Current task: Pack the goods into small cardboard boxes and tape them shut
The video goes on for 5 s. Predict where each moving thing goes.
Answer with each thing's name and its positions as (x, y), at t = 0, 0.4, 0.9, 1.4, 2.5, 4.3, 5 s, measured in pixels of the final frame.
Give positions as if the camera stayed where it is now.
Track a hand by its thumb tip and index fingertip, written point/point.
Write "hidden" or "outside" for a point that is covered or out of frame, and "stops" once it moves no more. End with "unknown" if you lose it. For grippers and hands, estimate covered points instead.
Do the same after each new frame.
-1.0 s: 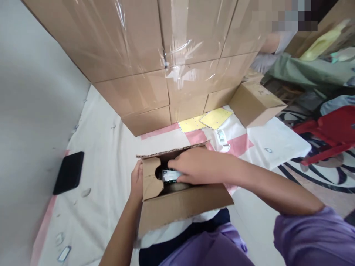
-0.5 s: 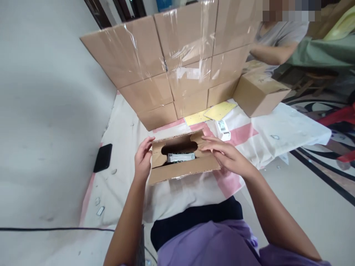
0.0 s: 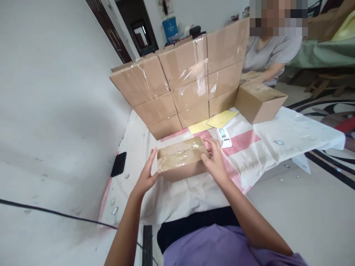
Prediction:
small brown cardboard box with glossy taped flaps: (182, 159) (182, 159) (183, 159) (183, 163) (178, 147) stops
left hand: (163, 169)/(156, 151) (156, 177)/(173, 164) (165, 176)/(174, 163) (194, 163)/(194, 149) (223, 153)/(220, 148) (231, 145)/(224, 148) (233, 142)/(228, 147)
right hand: (203, 153)/(203, 140) (203, 153)/(201, 144) (205, 155)/(201, 148) (232, 153)/(230, 141) (227, 140)/(225, 135) (228, 130)/(224, 129) (228, 130)/(223, 128)

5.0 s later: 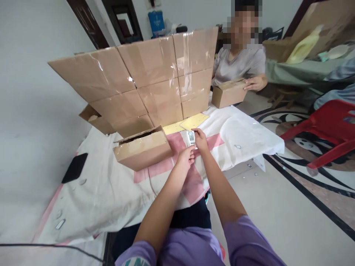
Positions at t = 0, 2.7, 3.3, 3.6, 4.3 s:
strip of clear tape: (194, 146) (144, 115) (152, 140) (138, 135) (143, 135)
right hand: (195, 133)/(192, 130) (141, 108)/(146, 116) (147, 138)/(148, 144) (137, 131)/(140, 137) (146, 135)/(148, 137)

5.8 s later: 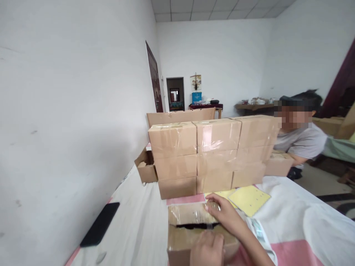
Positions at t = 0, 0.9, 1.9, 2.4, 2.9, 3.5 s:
small brown cardboard box with glossy taped flaps: (197, 231) (200, 222) stops
strip of clear tape: (212, 216) (210, 211) (207, 219) (208, 224) (210, 223) (211, 221)
left hand: (215, 248)/(220, 242) (210, 244)/(200, 221) (215, 247)/(199, 217) (214, 244)/(208, 225) (213, 242)/(209, 226) (213, 240)/(209, 224)
right hand: (206, 206)/(204, 201) (220, 202)/(221, 208) (219, 214)/(211, 215) (218, 213)/(213, 219) (218, 212)/(214, 215) (220, 217)/(225, 230)

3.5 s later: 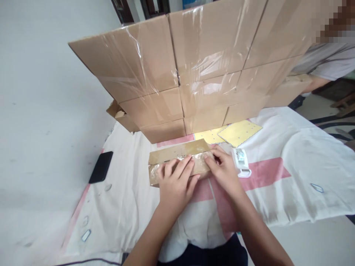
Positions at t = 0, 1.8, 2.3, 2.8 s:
small brown cardboard box with glossy taped flaps: (181, 163) (180, 165) outside (312, 125)
right hand: (205, 154)/(209, 164) (206, 200)/(202, 149) outside unknown

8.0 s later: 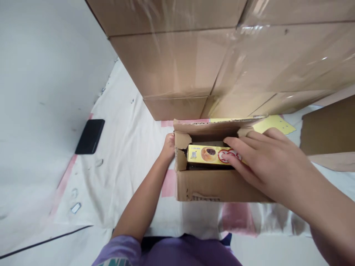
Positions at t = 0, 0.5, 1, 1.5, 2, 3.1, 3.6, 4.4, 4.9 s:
small brown cardboard box with printed flap: (222, 163) (222, 168) (220, 177) (222, 164) (222, 168) (225, 179) (228, 189) (228, 186) (231, 185)
right hand: (225, 155)/(225, 149) (266, 157)/(252, 145) (263, 162)/(246, 152) (252, 154)/(248, 160) (259, 164)/(259, 172) (243, 164)/(246, 166) (255, 175)/(250, 170) (260, 181)/(257, 159) (274, 185)/(259, 165)

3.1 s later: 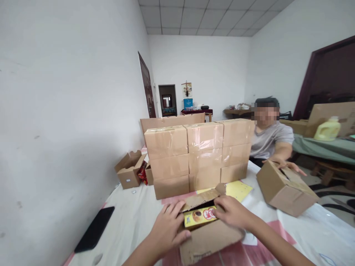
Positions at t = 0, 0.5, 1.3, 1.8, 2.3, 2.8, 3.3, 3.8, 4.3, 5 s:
small brown cardboard box with printed flap: (208, 225) (210, 230) (210, 228) (210, 226) (209, 232) (210, 234) (210, 227) (209, 225) (204, 224) (200, 219)
left hand: (191, 236)/(184, 223) (188, 242)/(182, 227) (184, 228)/(188, 216) (183, 221)/(188, 218) (179, 219)/(177, 199) (180, 219)/(182, 216) (189, 228)/(191, 210) (187, 219)/(190, 203) (203, 245)/(204, 221) (217, 233)/(218, 228)
right hand: (214, 210)/(218, 213) (220, 213)/(219, 213) (223, 216)/(216, 201) (226, 213)/(218, 205) (241, 232)/(232, 207) (236, 249)/(228, 219) (231, 239)/(224, 211) (230, 232)/(224, 207) (223, 210)/(223, 197) (243, 217)/(244, 214)

